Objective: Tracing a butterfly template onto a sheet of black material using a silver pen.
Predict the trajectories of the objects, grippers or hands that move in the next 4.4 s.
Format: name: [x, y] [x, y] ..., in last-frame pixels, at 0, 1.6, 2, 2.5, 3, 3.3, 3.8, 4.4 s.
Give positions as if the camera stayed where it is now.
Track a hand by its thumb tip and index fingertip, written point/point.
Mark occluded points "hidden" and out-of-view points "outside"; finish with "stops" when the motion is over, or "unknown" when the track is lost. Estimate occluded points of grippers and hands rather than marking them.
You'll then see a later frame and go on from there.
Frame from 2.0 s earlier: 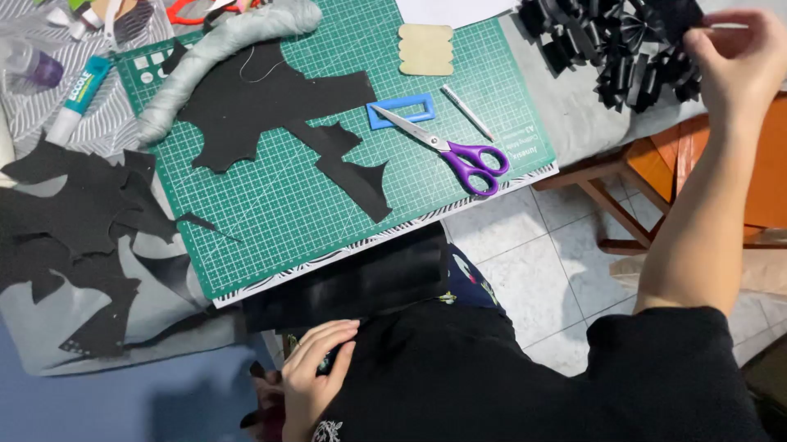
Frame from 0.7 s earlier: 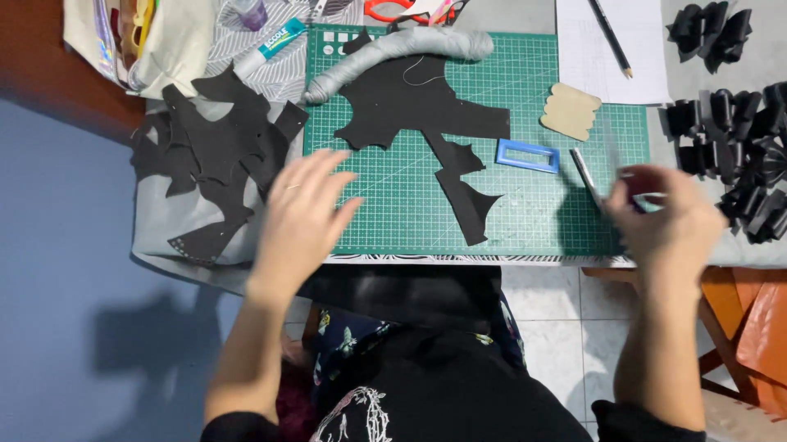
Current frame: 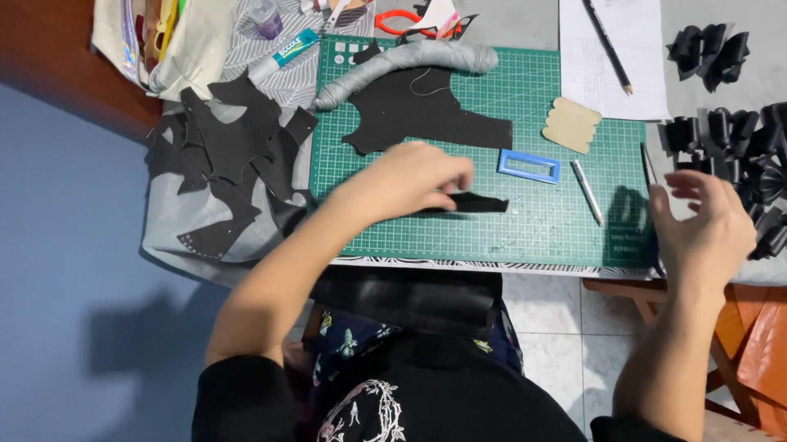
purple-handled scissors: [655, 196] [655, 196] [655, 196] [655, 196] [655, 196] [665, 218] [720, 232] [551, 258]
large jagged black sheet: [406, 113] [406, 163] [414, 186] [410, 198] [410, 198] [410, 198] [405, 206] [418, 220]
black offcut strip: [457, 203] [282, 152] stops
left hand: [446, 210]/[450, 186] [382, 219]/[384, 194] [363, 225]/[375, 204] [467, 138]/[450, 82] outside [446, 51]/[427, 20] [420, 164]/[394, 116] [420, 177]/[418, 150]

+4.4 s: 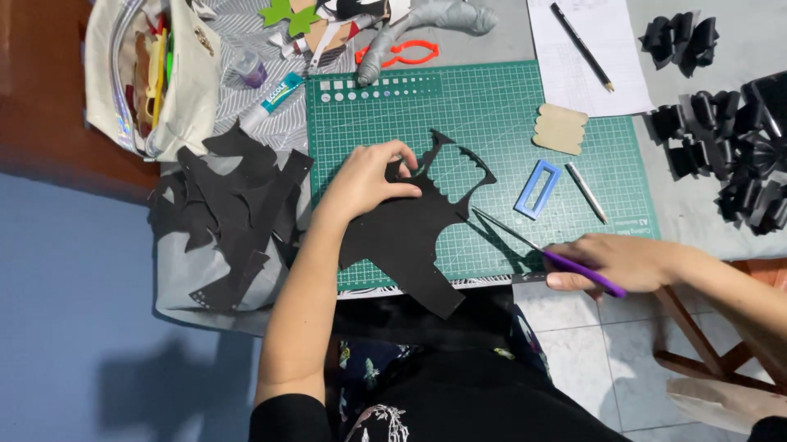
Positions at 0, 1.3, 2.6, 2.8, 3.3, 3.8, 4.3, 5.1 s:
purple-handled scissors: [547, 254] [474, 207] [628, 191] [657, 189] stops
large jagged black sheet: [406, 227] [383, 238] [366, 233] [360, 228] [390, 211] [424, 186] [420, 163] [426, 162]
beige scalloped card: [559, 129] [559, 129] [559, 129] [559, 129] [559, 129] [559, 129] [555, 119] [501, 51]
thin jagged black trimming: [465, 152] [465, 152] [465, 152] [426, 162] hidden hidden hidden hidden
left hand: [412, 196]/[406, 171] [415, 202]/[409, 132] [388, 213]/[400, 183] [378, 213]/[387, 177] [408, 188]/[416, 157] [444, 147]/[441, 118] [457, 206]/[440, 157] [466, 140]/[461, 147]
right hand: [552, 280]/[580, 285] [482, 239]/[506, 233] [564, 204]/[571, 158] [421, 215]/[426, 147] [521, 277]/[503, 268] [617, 273]/[587, 257] [562, 147]/[567, 121] [553, 53]/[564, 33]

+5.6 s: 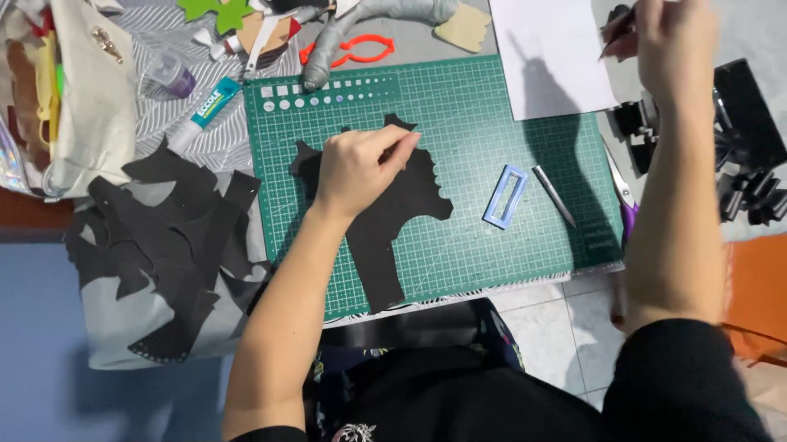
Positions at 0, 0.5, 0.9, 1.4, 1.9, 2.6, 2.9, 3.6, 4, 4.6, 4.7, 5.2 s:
black pencil: [622, 27] [678, 31] [635, 60] [635, 55] [636, 57] [639, 55] [639, 53] [641, 58] [577, 20] [529, 22] [528, 24] [535, 8]
left hand: [410, 132]/[406, 146] [410, 136]/[406, 149] [409, 136]/[405, 150] [408, 136]/[405, 149] [407, 136]/[404, 147] [404, 136]/[401, 147] [404, 135]/[400, 147] [405, 135]/[401, 148] [399, 304]/[401, 302] [286, 311]/[275, 305] [300, 308]/[286, 299] [221, 361]/[218, 333]
right hand: outside [626, 20]/[622, 20] [571, 50]/[590, 58] [568, 53]/[587, 59] [569, 54]/[587, 61] [573, 54]/[589, 60] [573, 53]/[590, 59] [578, 53]/[597, 54] [575, 49]/[580, 39] [554, 37]/[570, 32] [555, 39]/[571, 31] [562, 23]/[579, 17]

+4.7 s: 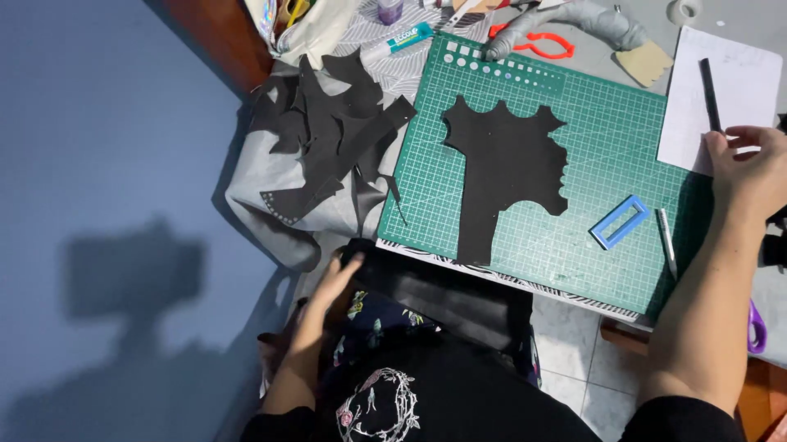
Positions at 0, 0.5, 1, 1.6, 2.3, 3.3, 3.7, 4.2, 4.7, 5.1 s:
large jagged black sheet: [507, 162] [507, 162] [507, 162] [507, 162] [503, 175] [522, 247] [515, 248] stops
black pencil: [712, 107] [726, 97] [724, 82] [710, 153] stops
green butterfly template: hidden hidden hidden [356, 4] [399, 286] [526, 220] [517, 225] [515, 218] stops
left hand: [360, 261]/[347, 250] [345, 243]/[347, 223] outside/[272, 17] outside/[301, 5] [365, 266]/[370, 268] [508, 187]/[503, 192] [503, 261]/[473, 185] stops
right hand: [716, 136]/[736, 135] [730, 125]/[749, 126] [731, 116]/[745, 117] [748, 116]/[777, 96] [563, 192]/[574, 149] [533, 262]/[568, 181] [532, 262]/[562, 185] [532, 255]/[560, 178] stops

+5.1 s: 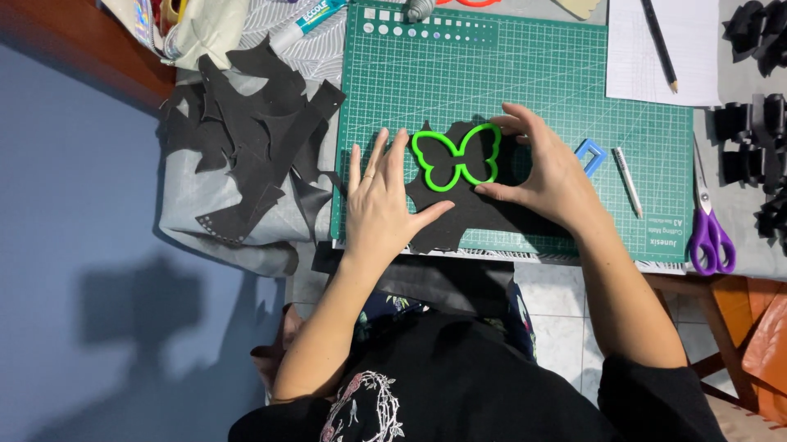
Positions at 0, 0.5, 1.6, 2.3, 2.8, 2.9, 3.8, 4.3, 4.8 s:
left hand: [456, 205]/[404, 132] [455, 203]/[403, 132] [455, 201]/[406, 134] [456, 200]/[409, 136] [456, 198]/[410, 137] [457, 198]/[411, 135] [453, 194]/[414, 134] [450, 188]/[414, 134] [451, 190]/[423, 131]

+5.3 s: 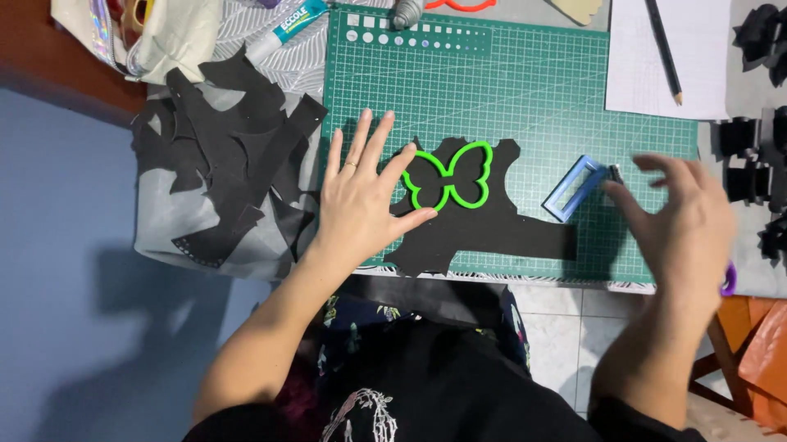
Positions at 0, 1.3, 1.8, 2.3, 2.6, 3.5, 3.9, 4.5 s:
silver pen: [619, 182] [448, 182] [443, 178] [442, 173] [437, 165] [438, 160] [435, 160] [445, 162]
right hand: [608, 194]/[638, 164] [448, 191]/[451, 195] [444, 191]/[444, 188] [445, 185]/[444, 181] [445, 181]/[440, 173] [439, 175]/[443, 171] [434, 171]/[442, 170] [431, 166]/[449, 165]

